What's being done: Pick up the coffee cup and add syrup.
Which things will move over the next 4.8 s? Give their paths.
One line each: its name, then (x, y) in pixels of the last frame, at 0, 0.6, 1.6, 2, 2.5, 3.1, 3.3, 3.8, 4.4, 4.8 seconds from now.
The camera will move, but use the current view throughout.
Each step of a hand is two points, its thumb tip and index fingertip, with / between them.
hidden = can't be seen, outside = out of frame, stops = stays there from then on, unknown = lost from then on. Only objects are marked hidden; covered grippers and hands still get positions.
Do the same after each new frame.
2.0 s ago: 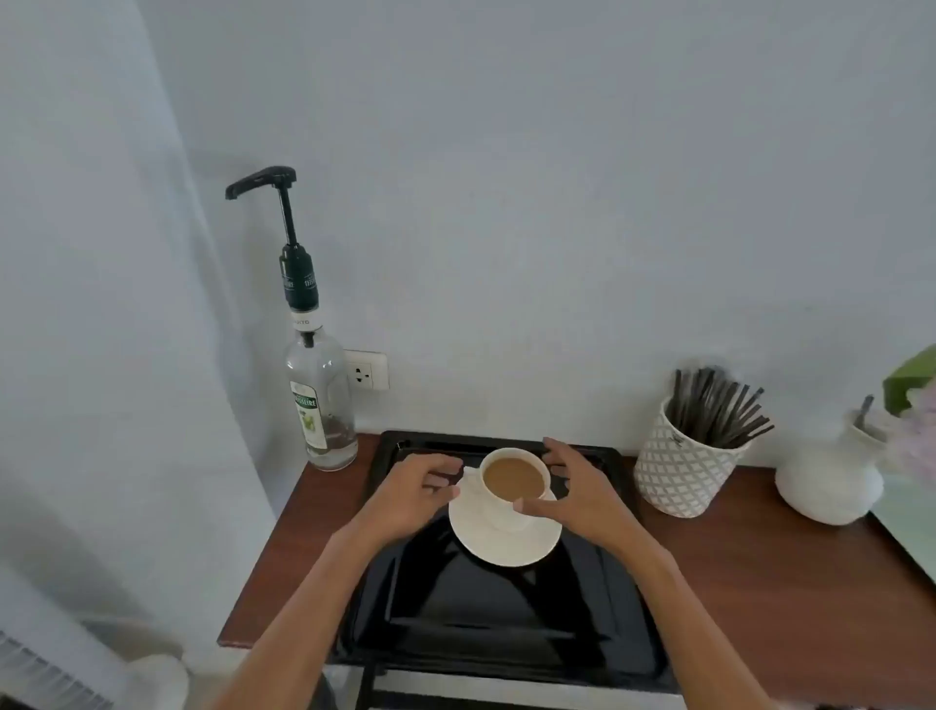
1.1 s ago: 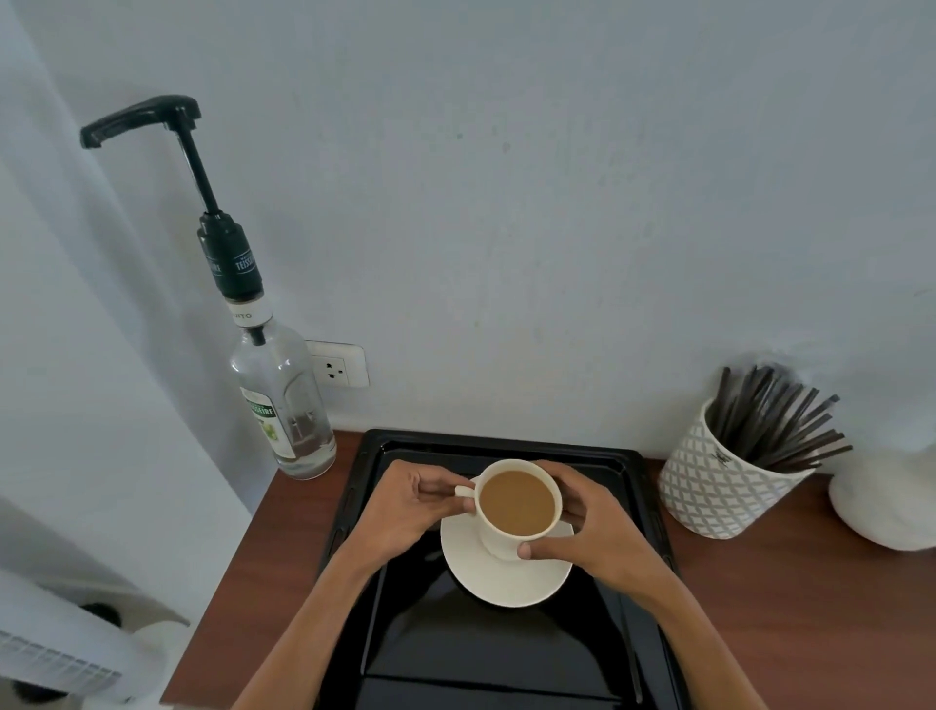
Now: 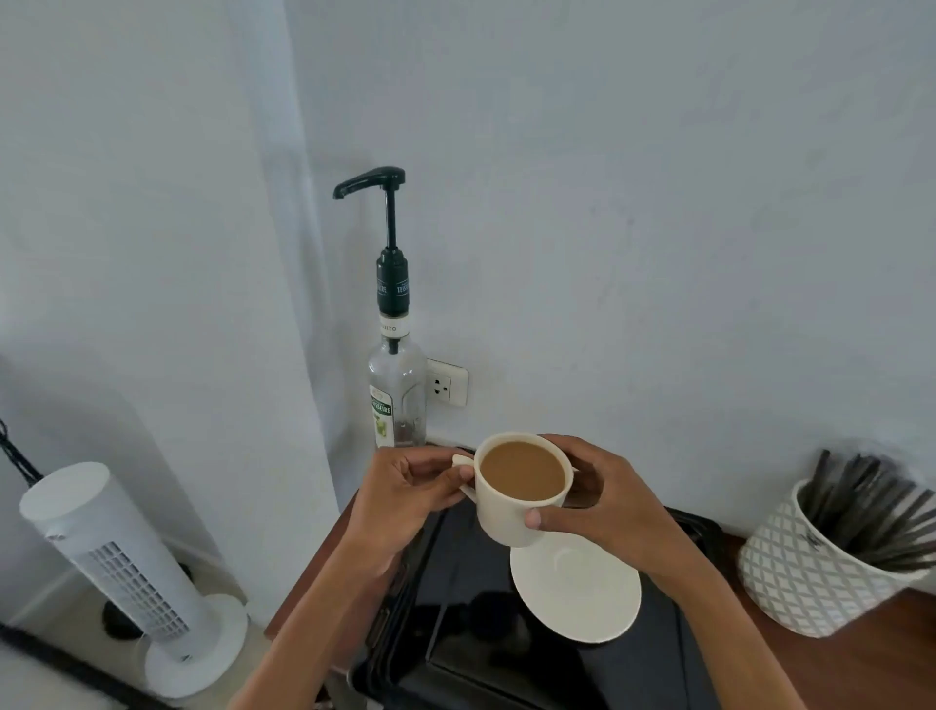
white coffee cup: (521, 487) (383, 410) (325, 356) (323, 307) (325, 286) (334, 260) (336, 259) (334, 258) (331, 252) (339, 255)
dark green syrup pump head: (373, 179) (373, 179) (373, 179) (373, 179) (393, 199) stops
left hand: (470, 467)/(480, 456) (338, 392)/(351, 383) (283, 336)/(298, 331) (275, 288)/(289, 284) (275, 263)/(294, 261) (285, 238)/(299, 232) (284, 235)/(300, 231) (286, 235)/(299, 227) (284, 229)/(292, 220) (290, 231)/(301, 224)
right hand: (522, 522)/(526, 447) (394, 435)/(408, 364) (345, 368)/(355, 312) (379, 93)/(387, 148) (361, 167)/(364, 217) (344, 159)/(344, 210) (346, 158)/(346, 211) (343, 144)/(350, 205) (337, 135)/(348, 205) (343, 132)/(351, 206)

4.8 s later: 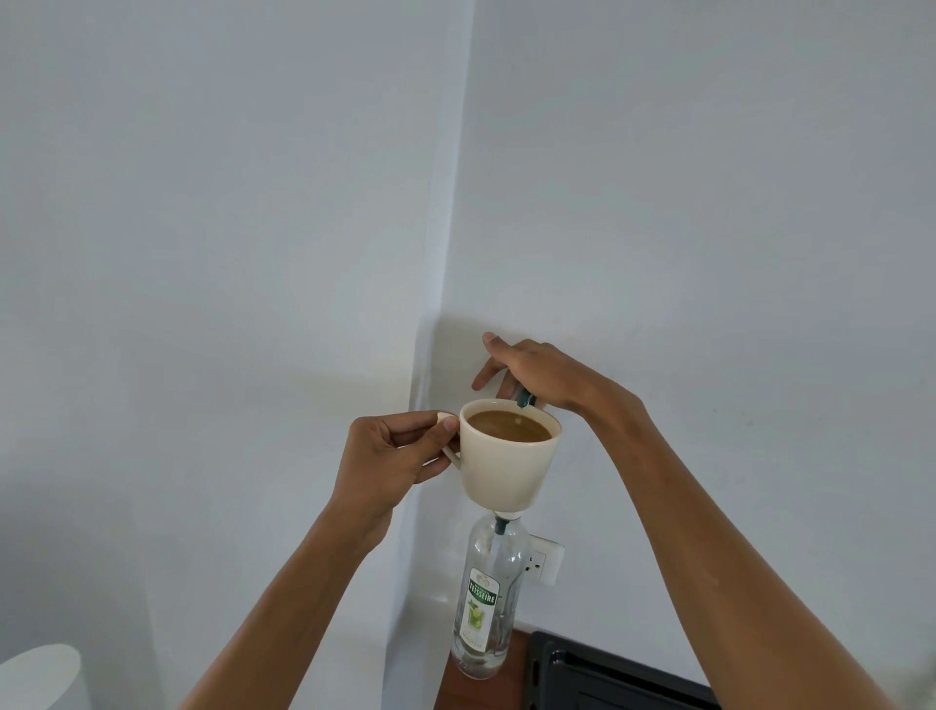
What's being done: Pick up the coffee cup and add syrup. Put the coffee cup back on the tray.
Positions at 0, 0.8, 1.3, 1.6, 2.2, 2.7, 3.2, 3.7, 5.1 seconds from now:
white coffee cup: (507, 454) (504, 452) (502, 451) (497, 449) (502, 445) (500, 446) (495, 453) (503, 483) outside
left hand: (449, 423)/(458, 416) (444, 422)/(453, 415) (442, 421)/(451, 413) (438, 417)/(449, 410) (442, 415)/(452, 409) (442, 416)/(451, 408) (437, 423)/(447, 414) (447, 453)/(459, 445) outside/(684, 706)
right hand: (487, 330)/(476, 387) (490, 320)/(477, 380) (489, 319)/(477, 385) (488, 318)/(475, 389) (495, 324)/(476, 389) (492, 326)/(479, 391) (497, 310)/(479, 377) (586, 365)/(552, 376) outside

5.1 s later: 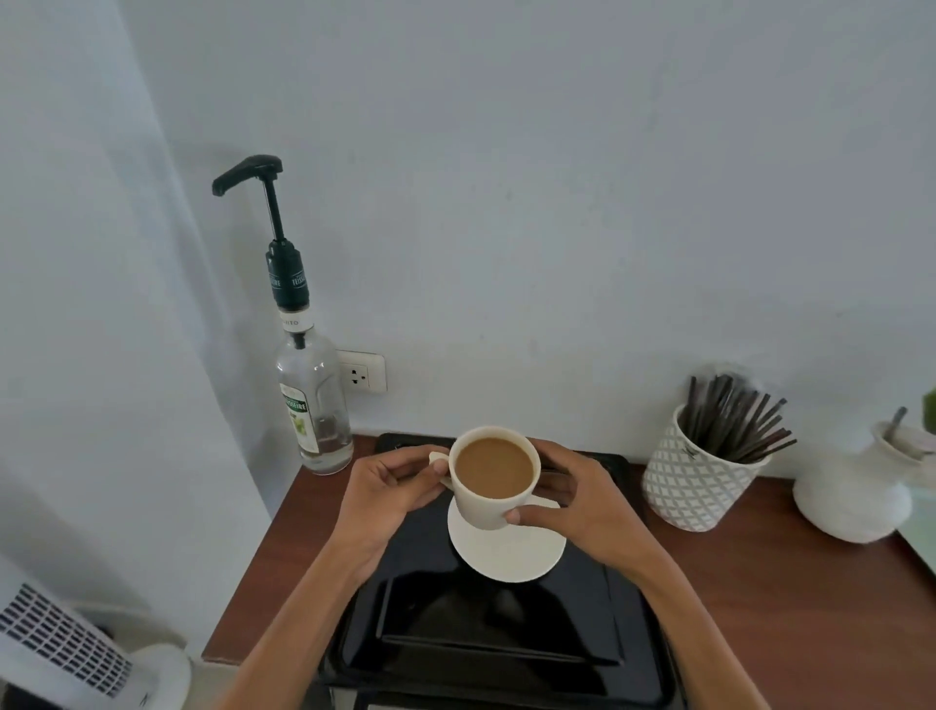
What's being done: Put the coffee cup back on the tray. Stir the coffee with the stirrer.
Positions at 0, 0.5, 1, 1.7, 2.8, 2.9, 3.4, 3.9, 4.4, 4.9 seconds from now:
white coffee cup: (493, 477) (508, 502) stops
brown coffee stirrer: hidden hidden hidden hidden (701, 407) (680, 400) (552, 455) (528, 463) (535, 460) (552, 457)
left hand: (444, 464)/(452, 449) (472, 489)/(476, 479) (479, 490)/(484, 480) (477, 488)/(485, 481) (474, 491)/(480, 481) stops
right hand: (506, 518)/(510, 447) (518, 543)/(523, 475) (528, 542)/(534, 477) (640, 466)/(636, 445) (702, 379)/(701, 382) (682, 362)/(681, 367) (555, 404)/(550, 426) (522, 436)/(522, 471) (533, 433)/(532, 469) (555, 428)/(553, 467)

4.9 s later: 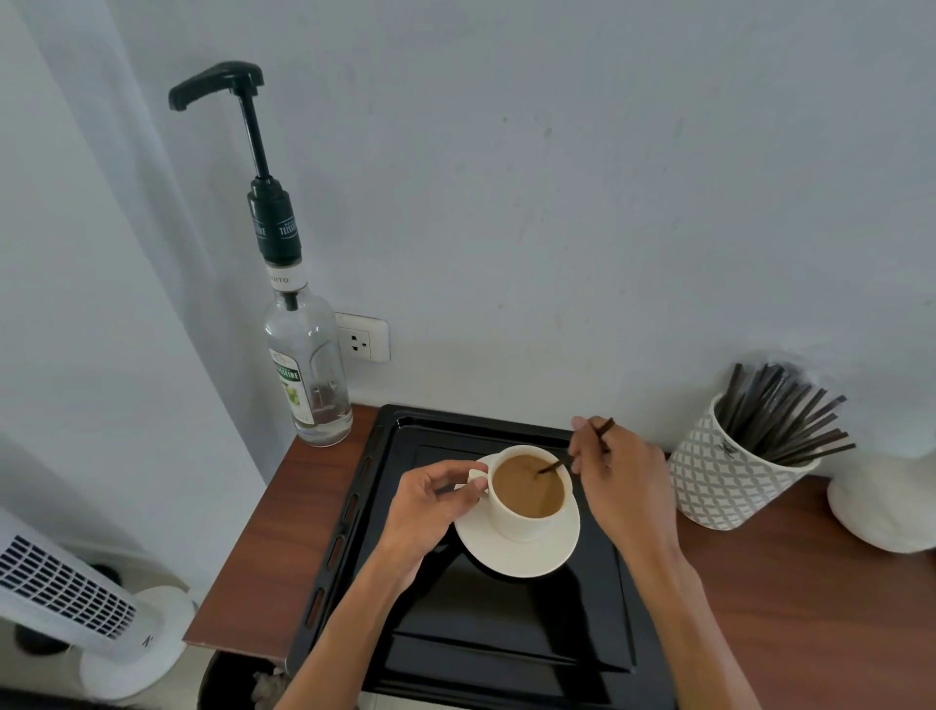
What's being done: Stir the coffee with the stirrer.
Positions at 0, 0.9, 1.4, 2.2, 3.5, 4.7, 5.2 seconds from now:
brown coffee stirrer: (575, 449) (578, 449) (586, 459) (570, 452) (576, 448) (575, 451) (592, 464)
right hand: (580, 418)/(576, 460) (582, 422)/(576, 463) (595, 428)/(588, 472) (579, 425)/(566, 462) (582, 423)/(572, 459) (581, 427)/(569, 461) (592, 436)/(584, 478)

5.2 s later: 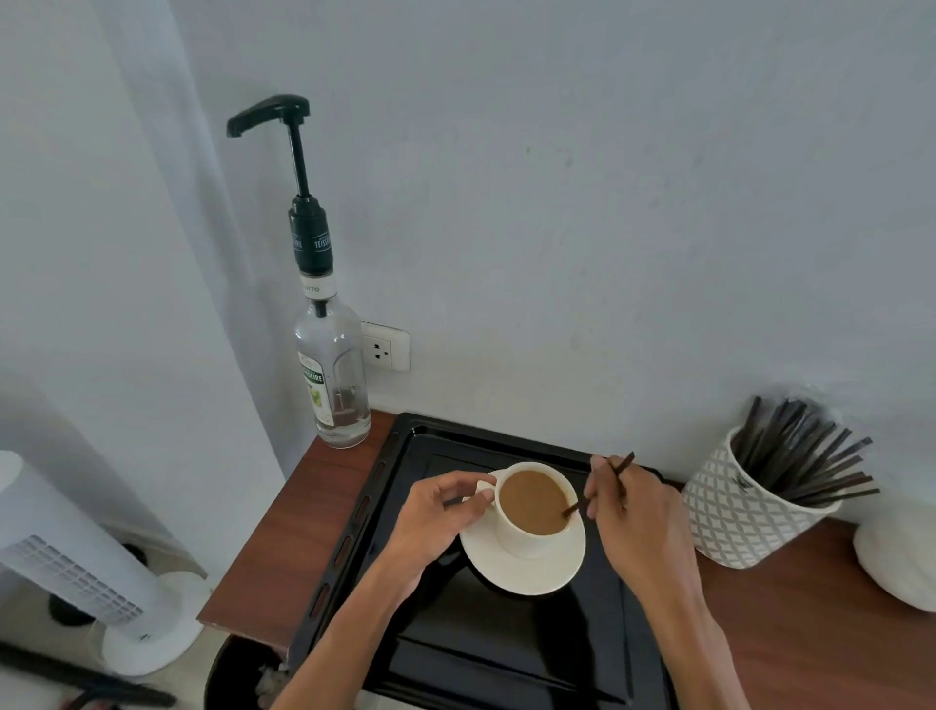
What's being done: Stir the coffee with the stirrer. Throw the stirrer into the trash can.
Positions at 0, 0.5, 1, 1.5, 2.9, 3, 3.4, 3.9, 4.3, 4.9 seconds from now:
brown coffee stirrer: (598, 486) (607, 492) (496, 496) (218, 517) (284, 657) (284, 656) hidden hidden hidden hidden
left hand: (492, 491)/(498, 482) (487, 493)/(488, 481) (312, 483)/(317, 468) (114, 474)/(98, 420) (253, 524)/(211, 474) (252, 524)/(210, 473) (251, 524)/(211, 476) (175, 575)/(184, 526) (47, 540)/(64, 498) (164, 514)/(184, 438)
right hand: (599, 458)/(589, 499) (625, 468)/(604, 497) (558, 480)/(511, 502) (261, 512)/(223, 517) (282, 652)/(276, 652) (281, 652)/(278, 651) (277, 652)/(291, 645) (233, 607)/(255, 598) (96, 507)/(170, 489) (233, 499)/(318, 466)

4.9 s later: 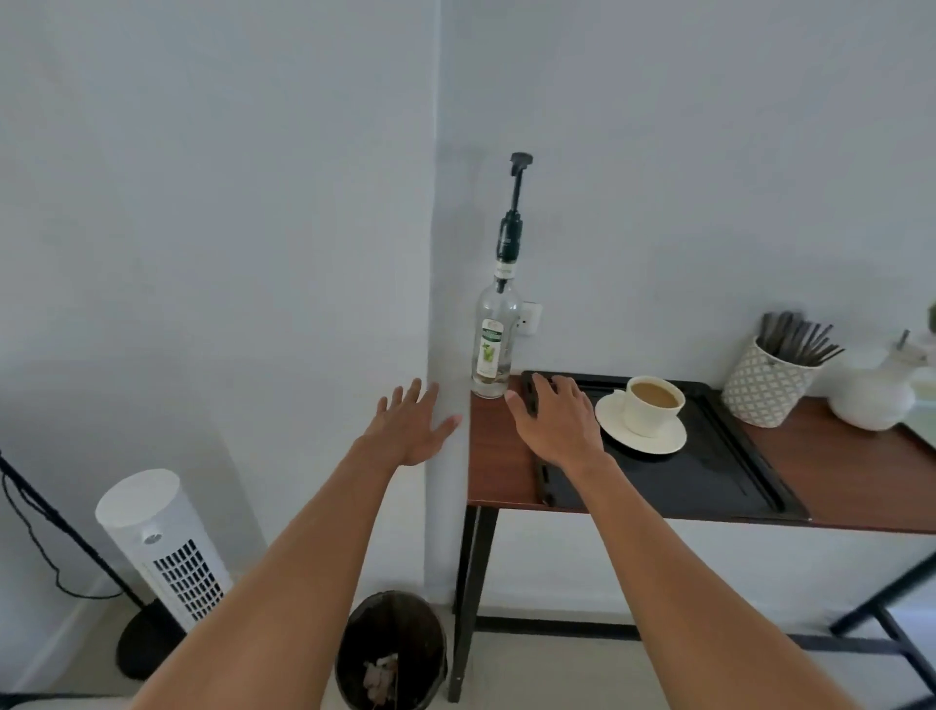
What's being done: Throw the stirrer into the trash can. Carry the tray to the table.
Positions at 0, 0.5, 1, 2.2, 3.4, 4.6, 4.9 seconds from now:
white coffee cup: (651, 405) (651, 405) (651, 405) (651, 405) (658, 424) (524, 527) (426, 596)
black serving tray: (646, 445) (646, 445) (646, 445) (638, 450) (652, 480) (535, 594) (446, 668)
white saucer: (639, 427) (639, 427) (639, 427) (639, 427) (649, 455) (522, 565) (429, 634)
left hand: (457, 416)/(432, 380) (589, 402)/(558, 366) (567, 413)/(543, 385) (547, 420)/(532, 396) (545, 444)/(527, 418) (392, 694)/(340, 663) outside
right hand: (513, 392)/(537, 378) (663, 377)/(672, 365) (727, 408)/(735, 399) (730, 432)/(732, 409) (750, 450)/(750, 422) (599, 479)/(582, 442) (516, 507)/(494, 472)

